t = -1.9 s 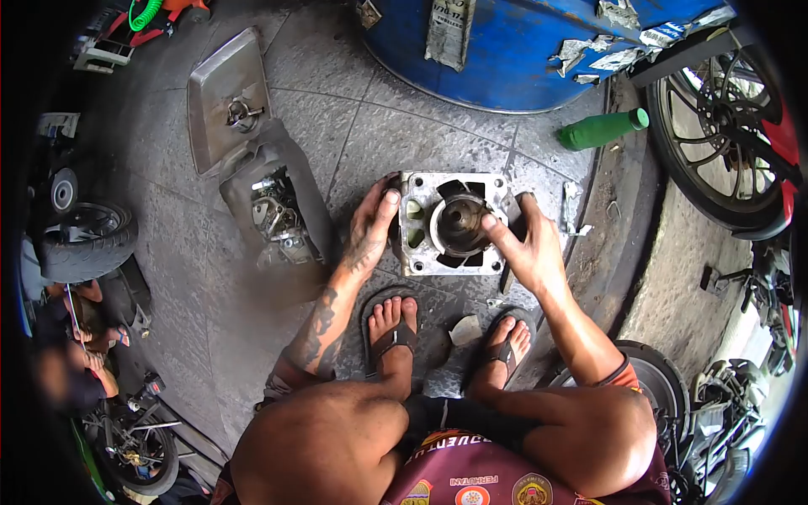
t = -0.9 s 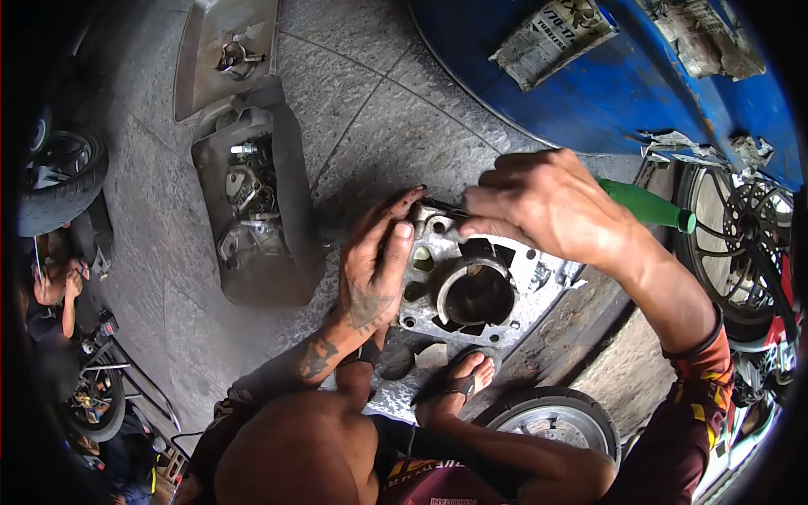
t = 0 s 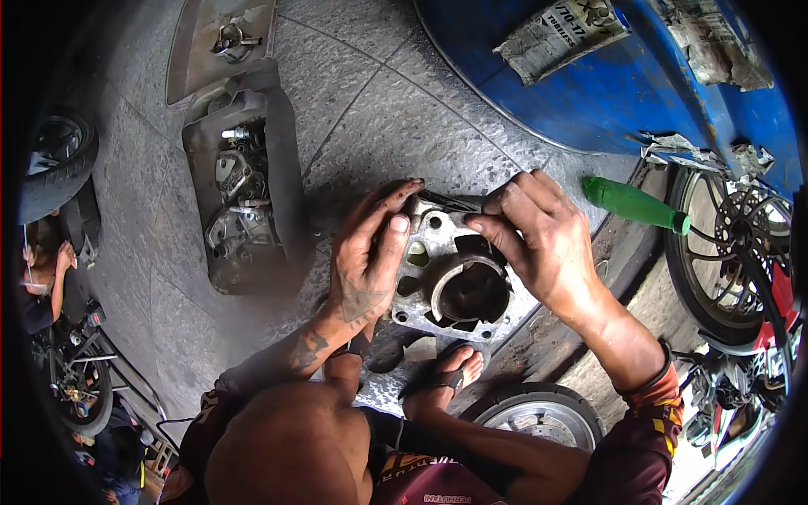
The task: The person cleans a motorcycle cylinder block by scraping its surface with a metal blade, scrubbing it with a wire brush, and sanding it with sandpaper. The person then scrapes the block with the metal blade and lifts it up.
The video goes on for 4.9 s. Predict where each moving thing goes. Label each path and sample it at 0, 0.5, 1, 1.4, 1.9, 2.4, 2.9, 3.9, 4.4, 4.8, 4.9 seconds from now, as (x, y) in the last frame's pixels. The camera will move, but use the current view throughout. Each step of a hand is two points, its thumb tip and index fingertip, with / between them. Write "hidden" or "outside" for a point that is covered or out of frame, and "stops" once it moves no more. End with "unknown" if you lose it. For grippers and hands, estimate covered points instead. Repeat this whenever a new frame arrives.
small flat metal blade: (462, 218) (459, 231) (460, 233) (456, 229) (452, 240) (451, 248) (452, 244) (433, 228) (434, 229) (441, 246) (434, 241)
right hand: (475, 232)/(499, 222) (474, 237)/(501, 232) (474, 238)/(504, 236) (470, 237)/(495, 229) (467, 246)/(486, 235) (465, 249)/(489, 239) (466, 246)/(492, 238) (454, 239)/(477, 232) (456, 244)/(474, 234) stops

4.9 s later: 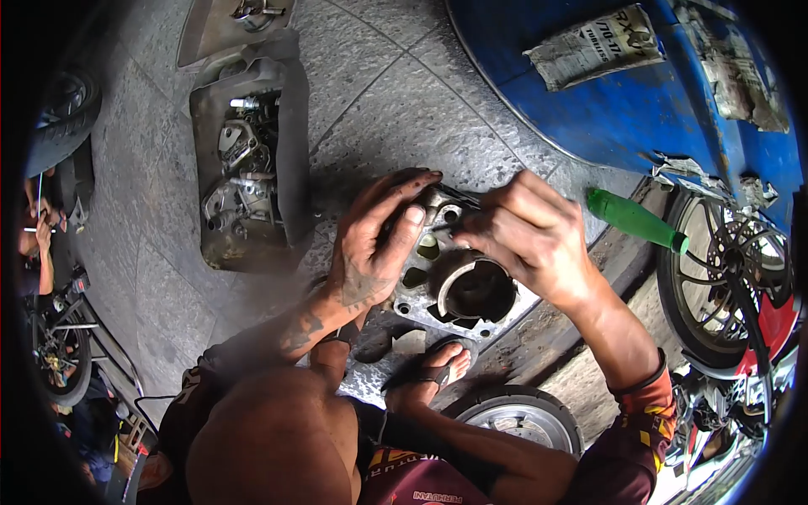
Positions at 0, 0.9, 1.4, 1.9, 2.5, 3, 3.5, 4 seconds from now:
small flat metal blade: (449, 232) (445, 227) (464, 228) (461, 224) (467, 211) (474, 224) (474, 218) (489, 242)
right hand: (466, 238)/(490, 233) (474, 240)/(475, 230) (474, 245)/(478, 226) (479, 236)/(488, 221) (488, 221)/(508, 215) (492, 228)/(509, 220) (489, 230)/(500, 211) (508, 249)/(517, 230)

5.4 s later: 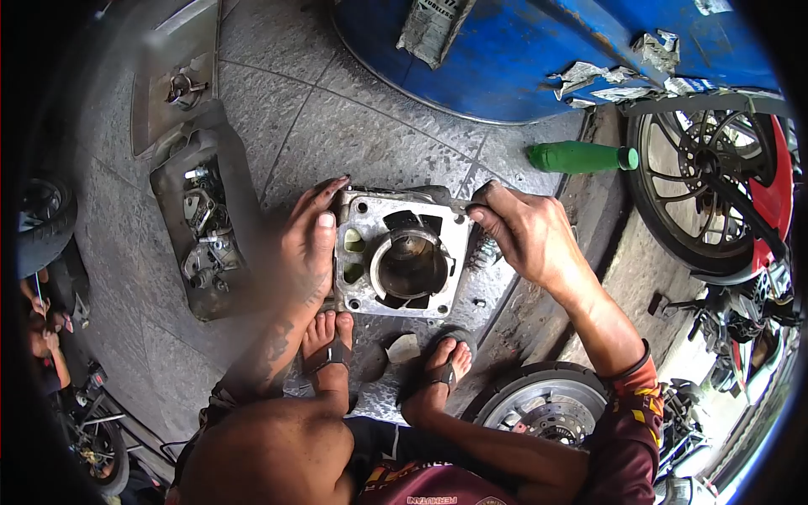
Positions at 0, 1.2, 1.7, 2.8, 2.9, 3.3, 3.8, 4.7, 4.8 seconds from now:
silver motorcycle cylinder block: (403, 254) (397, 254) (396, 246) stops
small flat metal blade: (463, 207) (463, 288) (466, 315) (449, 318) (450, 318) (449, 317) (452, 314) (448, 310) (445, 312)
right hand: (474, 214)/(490, 209) (462, 300)/(472, 305) (459, 324)/(461, 324) (447, 326)/(437, 342) (446, 325)/(439, 339) (445, 324)/(438, 337) (442, 323)/(426, 332) stops

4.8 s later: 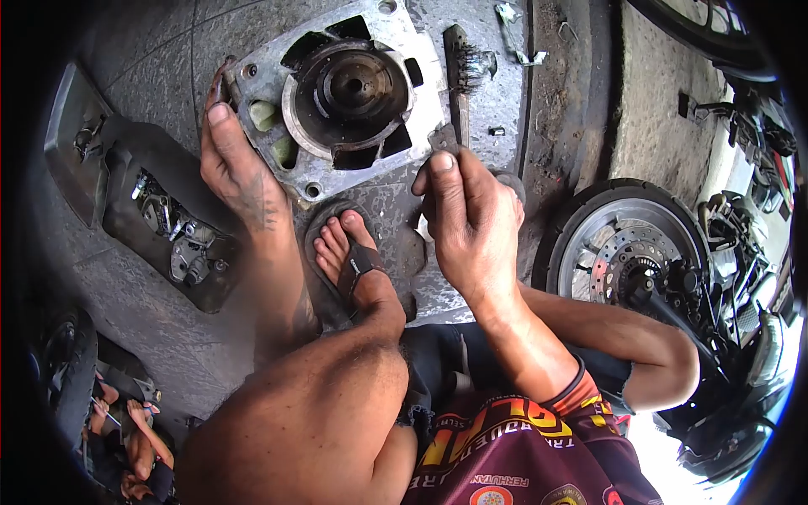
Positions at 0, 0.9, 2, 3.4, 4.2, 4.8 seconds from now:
small flat metal blade: (443, 141) (363, 183) (403, 158) (405, 163) (449, 147) (422, 154)
right hand: (439, 155)/(433, 186) (377, 189)/(384, 213) (396, 177)/(396, 213) (413, 174)/(407, 207) (436, 164)/(431, 205) (419, 171)/(421, 209)

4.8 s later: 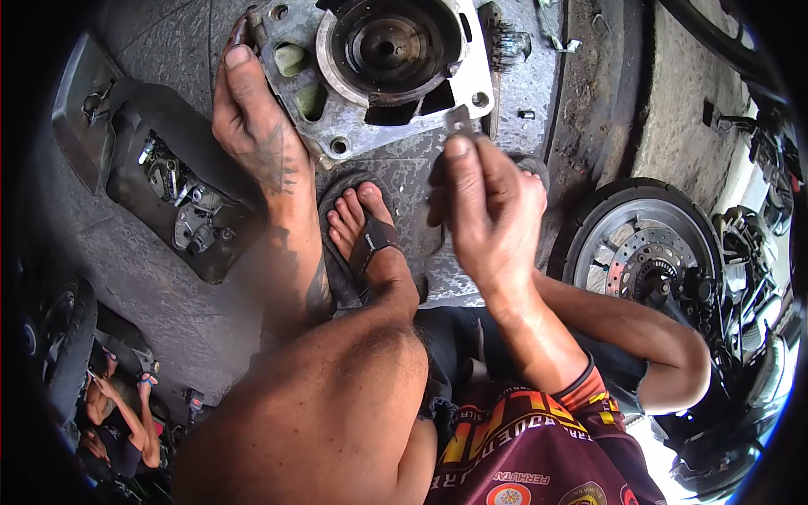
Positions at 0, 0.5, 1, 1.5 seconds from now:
small flat metal blade: (458, 122) (371, 137) (565, 124) (548, 109)
left hand: (237, 51)/(252, 35) (235, 51)/(252, 33) (162, 43)/(259, 10) outside
right hand: (455, 140)/(452, 182) (377, 158)/(388, 192) (556, 126)/(510, 109) (540, 109)/(511, 76)

